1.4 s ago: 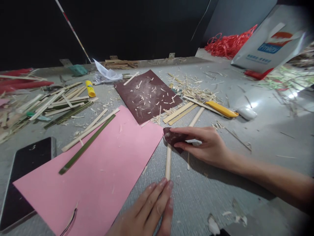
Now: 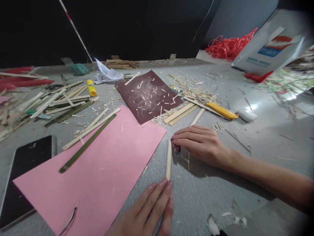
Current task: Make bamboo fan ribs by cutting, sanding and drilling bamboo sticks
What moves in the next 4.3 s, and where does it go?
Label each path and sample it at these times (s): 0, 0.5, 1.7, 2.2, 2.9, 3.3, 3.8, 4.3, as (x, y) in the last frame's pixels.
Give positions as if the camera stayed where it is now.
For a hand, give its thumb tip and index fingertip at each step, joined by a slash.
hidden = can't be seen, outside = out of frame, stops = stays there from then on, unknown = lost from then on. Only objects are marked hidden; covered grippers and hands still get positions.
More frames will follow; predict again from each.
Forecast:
small folded piece of brown sandpaper: (176, 147) (174, 153) (175, 160) (176, 164) (175, 151) (177, 161) (177, 179) (178, 182)
pale flat bamboo strip: (168, 172) (168, 172) (168, 172) (168, 172) (168, 170) (169, 165) stops
left hand: (163, 215)/(170, 205) (162, 213)/(170, 203) (162, 216)/(171, 204) (163, 218)/(170, 205) (162, 216)/(172, 200) (166, 223)/(168, 208) (166, 223)/(169, 205) (165, 225)/(169, 208)
right hand: (184, 144)/(174, 145) (180, 152)/(172, 153) (180, 156)/(173, 158) (178, 157)/(173, 158) (179, 145)/(172, 148) (181, 157)/(174, 158) (179, 170)/(175, 169) (179, 176)/(176, 176)

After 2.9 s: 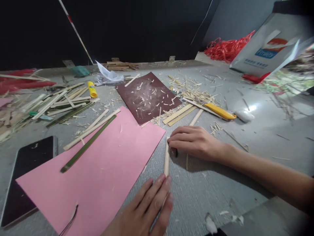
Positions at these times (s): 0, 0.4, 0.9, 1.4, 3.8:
small folded piece of brown sandpaper: (173, 150) (175, 160) (175, 177) (176, 180) (176, 206)
left hand: (160, 215)/(170, 199) (164, 221)/(166, 207) (165, 221)/(168, 204) (164, 223)/(168, 206) unknown
right hand: (177, 145)/(171, 147) (179, 156)/(172, 157) (177, 168)/(173, 168) (177, 175)/(174, 175) (177, 198)/(179, 192)

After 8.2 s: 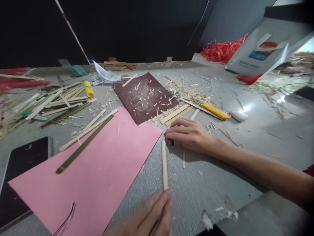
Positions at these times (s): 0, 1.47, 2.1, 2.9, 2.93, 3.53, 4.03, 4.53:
small folded piece of brown sandpaper: (170, 140) (185, 118) (178, 133) (174, 153) (174, 153) (171, 155) (169, 160) (169, 162)
pale flat bamboo strip: (165, 180) (185, 119) stops
bamboo strip with green back: (85, 144) hidden hidden (150, 173) stops
right hand: (175, 135)/(168, 141) (188, 120)/(182, 119) (183, 131)/(174, 132) (176, 150)/(171, 153) (176, 150)/(170, 153) (172, 154)/(166, 155) stops

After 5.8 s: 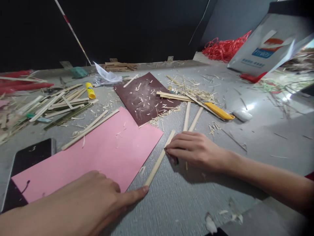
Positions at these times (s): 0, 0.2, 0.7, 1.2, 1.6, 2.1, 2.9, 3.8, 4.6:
small folded piece of brown sandpaper: (173, 158) (171, 162) (167, 188) (166, 194) (165, 188) (169, 166) (182, 175) (184, 172) (181, 151)
bamboo strip with green back: (160, 160) (161, 158) (163, 155) (163, 155) (161, 152) (155, 169) (179, 115) stops
long pale bamboo strip: (91, 129) (91, 129) (91, 129) (91, 129) (91, 129) (91, 129) (91, 129) hidden (160, 180)
narrow bamboo strip with green back: (94, 123) (94, 123) (94, 123) (94, 123) (94, 123) (94, 123) (94, 123) hidden (163, 168)
right hand: (175, 155)/(170, 157) (173, 161)/(169, 161) (170, 182)/(162, 178) (167, 191)/(159, 186) (170, 188)/(160, 181) (172, 163)/(163, 161) (185, 174)/(174, 168) (185, 170)/(177, 166) (185, 150)/(177, 148)

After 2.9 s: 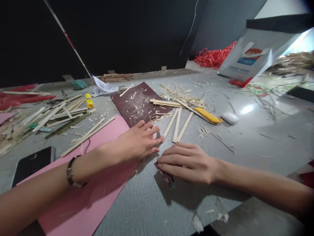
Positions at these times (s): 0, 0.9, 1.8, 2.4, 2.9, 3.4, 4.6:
small folded piece of brown sandpaper: (165, 175) (168, 172) (167, 153) (166, 154) (167, 154) (167, 153) (160, 154)
long pale bamboo strip: (88, 136) hidden (148, 181) (154, 199) (154, 199) hidden (156, 174)
narrow bamboo strip with green back: (91, 130) hidden (150, 170) (140, 164) (139, 171) (95, 127) (95, 127)
right hand: (168, 173)/(160, 169) (168, 170)/(162, 167) (170, 152)/(163, 151) (170, 152)/(163, 152) (170, 153)/(163, 152) (169, 152)/(163, 151) (162, 155)/(160, 155)

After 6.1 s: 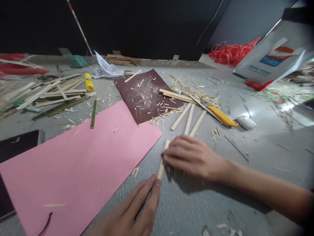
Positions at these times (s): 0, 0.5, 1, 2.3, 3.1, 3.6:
small folded piece of brown sandpaper: (168, 165) (169, 161) (171, 147) (165, 180) (167, 167) (168, 176)
right hand: (171, 162)/(167, 161) (171, 161)/(167, 159) (174, 150)/(168, 151) (170, 168)/(169, 166) (171, 165)/(170, 164) (172, 171)/(167, 168)

